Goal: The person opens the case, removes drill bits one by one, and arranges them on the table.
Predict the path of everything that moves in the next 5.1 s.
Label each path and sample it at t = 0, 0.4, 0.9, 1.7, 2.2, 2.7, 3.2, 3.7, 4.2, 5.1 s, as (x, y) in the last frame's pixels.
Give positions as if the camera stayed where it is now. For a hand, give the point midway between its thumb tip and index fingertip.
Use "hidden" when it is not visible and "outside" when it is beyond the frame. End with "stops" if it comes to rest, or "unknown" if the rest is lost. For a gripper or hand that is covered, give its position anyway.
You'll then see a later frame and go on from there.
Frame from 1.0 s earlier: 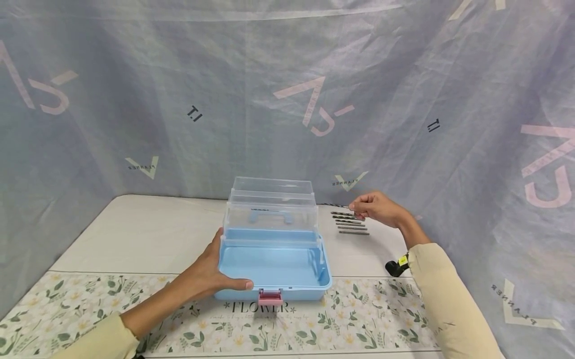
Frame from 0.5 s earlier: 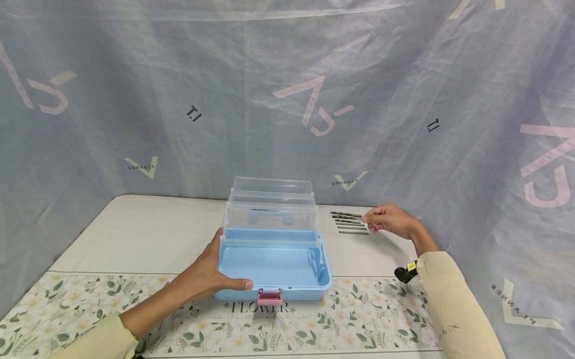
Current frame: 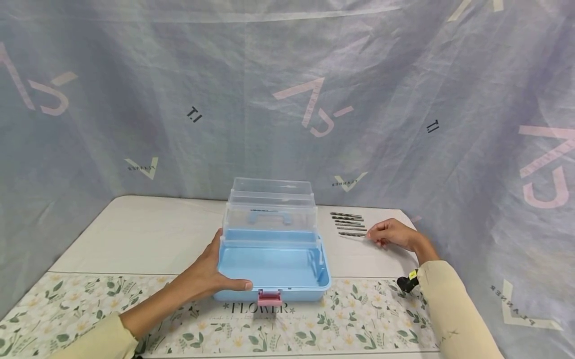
dark metal twist drill bit: (263, 210) (263, 210) (263, 210) (263, 210) (263, 210) (263, 210) (263, 210) (263, 210) (268, 206) (276, 198)
right hand: (369, 237) (368, 240) (368, 239) (368, 236) (352, 212) (319, 196) (289, 199) (278, 205) (276, 206) (292, 202)

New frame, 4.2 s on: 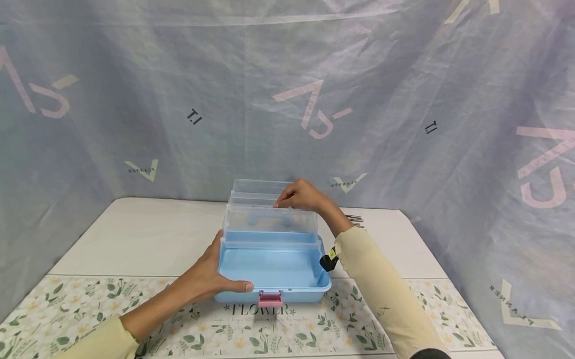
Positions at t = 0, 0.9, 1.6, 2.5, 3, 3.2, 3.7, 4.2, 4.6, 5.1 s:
dark metal twist drill bit: (268, 207) (276, 199) (299, 205) (349, 230) (355, 241) stops
right hand: (276, 207) (292, 203) (319, 209) (356, 231) (366, 244) stops

